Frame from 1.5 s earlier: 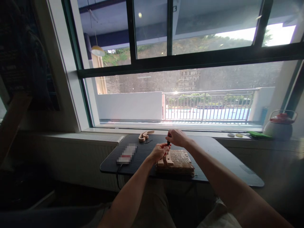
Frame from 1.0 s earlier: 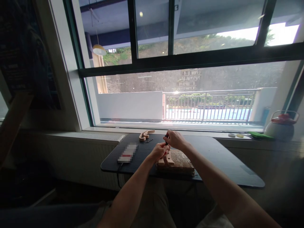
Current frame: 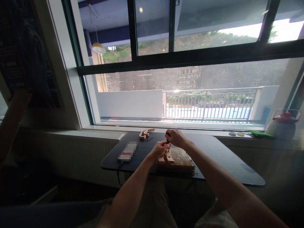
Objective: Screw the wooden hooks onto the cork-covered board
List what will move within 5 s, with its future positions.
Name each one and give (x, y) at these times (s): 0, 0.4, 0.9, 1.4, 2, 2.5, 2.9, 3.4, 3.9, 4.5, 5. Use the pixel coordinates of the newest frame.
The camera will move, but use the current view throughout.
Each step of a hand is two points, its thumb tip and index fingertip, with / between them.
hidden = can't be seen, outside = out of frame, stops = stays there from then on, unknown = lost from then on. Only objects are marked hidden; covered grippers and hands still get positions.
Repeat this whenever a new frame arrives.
black-handled screwdriver: (168, 141) (167, 140) (168, 141) (172, 135) (172, 143) (186, 148) (183, 149) (172, 161) (172, 161) (173, 160) (193, 145)
cork-covered board with mounted hooks: (177, 160) (177, 160) (177, 160) (177, 160) (174, 160) (177, 158) (170, 148) (172, 148) stops
left hand: (171, 145)/(172, 146) (171, 144)/(172, 147) (171, 144)/(173, 146) (163, 141)/(165, 143) (160, 149)/(160, 146) (164, 150)/(165, 148) (162, 150)/(156, 140) (163, 152)/(159, 142) (163, 152)/(160, 142) (163, 152)/(160, 142) (163, 152)/(160, 145)
right hand: (165, 136)/(167, 136) (164, 136)/(167, 135) (165, 136)/(168, 135) (168, 133)/(172, 138) (167, 145)/(169, 146) (186, 149)/(185, 149) (181, 149)/(180, 147) (170, 160)/(173, 162) (170, 163)/(173, 162) (171, 165)/(172, 163) (188, 143)/(188, 146)

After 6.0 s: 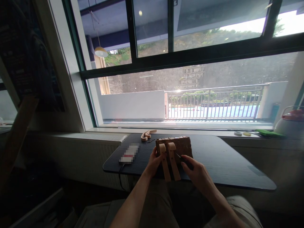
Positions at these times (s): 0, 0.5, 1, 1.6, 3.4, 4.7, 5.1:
black-handled screwdriver: (184, 160) (193, 152) (193, 140) (188, 144) (169, 139) (167, 137) (168, 134)
left hand: (166, 154)/(163, 146) (165, 156)/(163, 147) (166, 155)/(163, 147) (165, 154)/(163, 146) (166, 143)/(160, 144) (168, 139)/(168, 143) (169, 139)/(168, 144)
right hand: (184, 163)/(181, 156) (191, 155)/(187, 155) (189, 139)/(189, 139) (183, 142)/(184, 142) (170, 137)/(168, 139) (173, 135)/(172, 137) (171, 133)/(170, 135)

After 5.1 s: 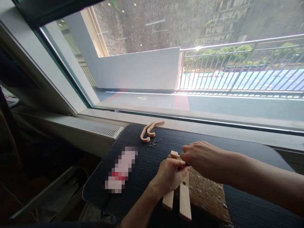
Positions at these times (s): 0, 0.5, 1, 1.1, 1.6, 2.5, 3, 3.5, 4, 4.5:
left hand: (186, 169)/(185, 177) (187, 169)/(186, 177) (187, 168)/(187, 177) (187, 168)/(187, 177) (185, 168)/(187, 176) (179, 173)/(187, 179) stops
right hand: (195, 163)/(190, 166) (193, 161)/(191, 167) (192, 160)/(192, 164) (190, 160)/(193, 164) (190, 160)/(192, 165) (196, 161)/(195, 163) (188, 161)/(194, 163) (185, 159)/(191, 163) (189, 161)/(194, 165) (190, 161)/(196, 164)

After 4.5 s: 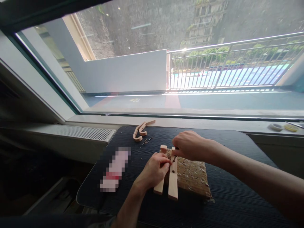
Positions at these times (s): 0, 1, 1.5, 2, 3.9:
black-handled screwdriver: (175, 154) hidden hidden (213, 154) (278, 197)
cork-covered board with mounted hooks: (185, 175) (185, 175) (185, 175) (185, 175) (179, 173)
curved wooden hook: (144, 124) (144, 124) (146, 124) (170, 121) (225, 176)
left hand: (169, 163)/(175, 167) (144, 142)/(147, 140) (147, 133)/(148, 131) (164, 133)/(166, 132) (165, 185)/(165, 184)

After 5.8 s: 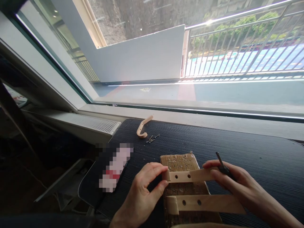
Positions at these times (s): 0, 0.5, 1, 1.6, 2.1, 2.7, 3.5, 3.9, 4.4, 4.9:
black-handled screwdriver: (223, 167) (222, 164) (224, 166) (224, 165) (226, 164) (231, 163) (225, 164) (224, 164) (223, 164) (222, 166)
curved wooden hook: (188, 176) (189, 174) (190, 175) (190, 175) (191, 174) (192, 170) (192, 178) (191, 179) (189, 174) (190, 178)
left hand: (164, 181)/(168, 171) (164, 180)/(168, 169) (165, 181)/(169, 170) (165, 183)/(169, 170) (164, 179)/(169, 167) (164, 175)/(168, 164) (164, 181)/(168, 169) (163, 183)/(168, 171) (162, 181)/(167, 168) (162, 184)/(168, 171)
right hand: (211, 171)/(205, 170) (212, 170)/(204, 169) (214, 170)/(206, 170) (214, 169)/(205, 168) (218, 170)/(207, 164) (220, 167)/(210, 161) (217, 168)/(209, 167) (216, 172)/(208, 169) (216, 174)/(208, 168) (217, 174)/(208, 172)

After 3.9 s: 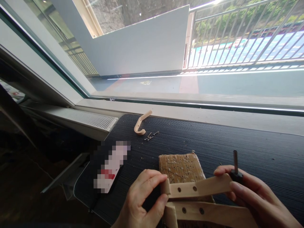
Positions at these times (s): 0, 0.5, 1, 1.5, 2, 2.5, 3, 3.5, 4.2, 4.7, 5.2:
black-handled screwdriver: (236, 171) (233, 171) (233, 172) (234, 172) (235, 173) (233, 170) (230, 167) (230, 169) (240, 166) (219, 164) (217, 162)
curved wooden hook: (195, 189) (193, 182) (193, 187) (193, 186) (196, 191) (193, 182) (192, 182) (192, 183) (193, 194) (191, 191) (190, 188)
left hand: (161, 193)/(167, 179) (160, 189)/(166, 176) (160, 194)/(166, 180) (161, 194)/(167, 180) (163, 198)/(167, 181) (161, 190)/(167, 176) (161, 189)/(167, 175) (161, 189)/(167, 176) (160, 193)/(169, 180) (160, 197)/(170, 189) (163, 197)/(168, 179)
right hand: (227, 181)/(215, 175) (225, 183)/(214, 173) (226, 183)/(214, 177) (228, 186)/(215, 177) (229, 185)/(217, 177) (225, 184)/(215, 172) (224, 181)/(212, 171) (223, 177)/(211, 170) (242, 174)/(223, 162) (209, 175)/(207, 166) (207, 173)/(210, 174)

